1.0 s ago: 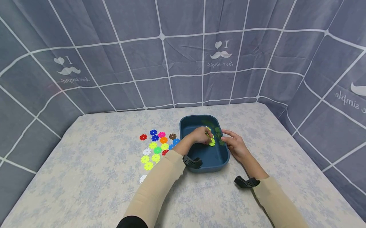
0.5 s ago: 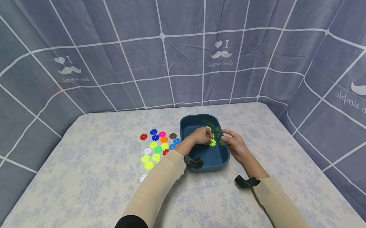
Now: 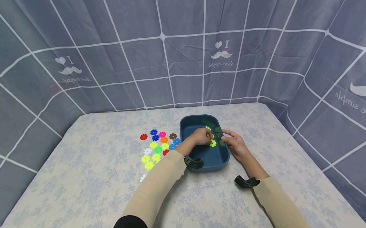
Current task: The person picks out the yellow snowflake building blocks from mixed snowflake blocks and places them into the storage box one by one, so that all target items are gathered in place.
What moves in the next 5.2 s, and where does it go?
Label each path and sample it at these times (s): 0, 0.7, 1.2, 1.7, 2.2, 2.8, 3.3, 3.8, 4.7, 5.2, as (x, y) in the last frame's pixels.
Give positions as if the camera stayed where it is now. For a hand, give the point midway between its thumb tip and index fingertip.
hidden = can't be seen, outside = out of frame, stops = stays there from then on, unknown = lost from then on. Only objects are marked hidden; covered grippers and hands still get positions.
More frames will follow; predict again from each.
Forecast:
left hand: (210, 142) (210, 140) (211, 132) (203, 129) (189, 129) (171, 133) (158, 138) (152, 141) (150, 144) (151, 145)

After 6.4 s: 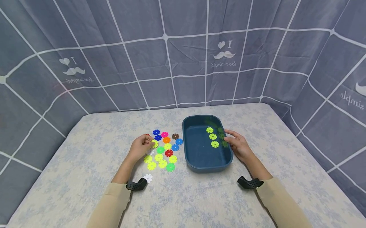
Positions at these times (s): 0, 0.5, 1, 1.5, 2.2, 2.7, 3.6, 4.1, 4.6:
yellow snowflake block: (154, 144) (153, 138) (158, 136) (169, 134) (183, 134) (190, 134) (200, 138) (207, 141) (212, 144)
left hand: (151, 142) (149, 137) (156, 135) (167, 132) (180, 132) (188, 132) (199, 136) (205, 139) (211, 142)

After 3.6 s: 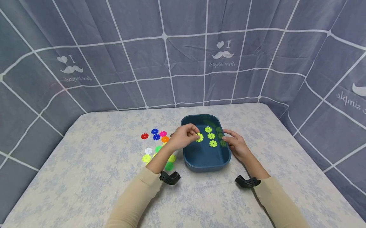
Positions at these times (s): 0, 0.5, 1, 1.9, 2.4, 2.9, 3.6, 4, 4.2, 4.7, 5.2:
yellow snowflake block: (199, 137) (205, 140) (210, 144) (214, 146) (215, 149) stops
left hand: (197, 136) (204, 139) (210, 142) (214, 145) (214, 148) (215, 149) (216, 150) (216, 150) (216, 149) (216, 147) (211, 136)

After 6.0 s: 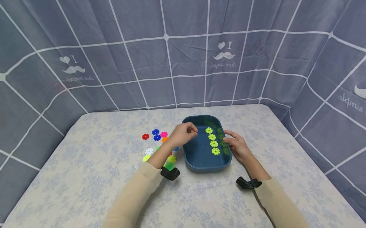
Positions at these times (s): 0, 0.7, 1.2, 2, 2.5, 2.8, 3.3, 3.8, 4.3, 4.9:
left hand: (195, 133) (172, 135) (162, 141) (147, 150) (143, 155) stops

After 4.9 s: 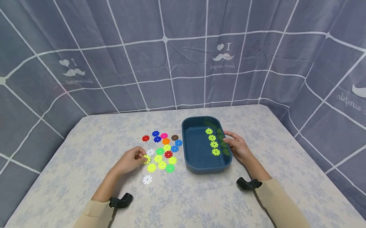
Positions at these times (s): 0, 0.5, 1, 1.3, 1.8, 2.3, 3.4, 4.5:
yellow snowflake block: (147, 160) (149, 154) (162, 146) (170, 143) (181, 141) (191, 142) (208, 146) (218, 152)
left hand: (144, 158) (148, 153) (159, 146) (167, 142) (179, 140) (189, 141) (206, 145) (217, 150)

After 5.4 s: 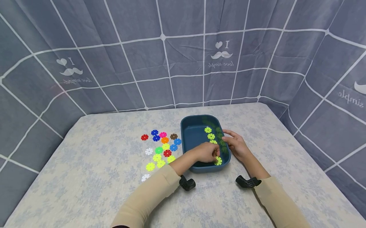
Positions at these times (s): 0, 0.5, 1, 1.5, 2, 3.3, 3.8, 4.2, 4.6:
left hand: (217, 160) (217, 162) (217, 157) (211, 151) (198, 149) (158, 158) (148, 162) (147, 165) (148, 167)

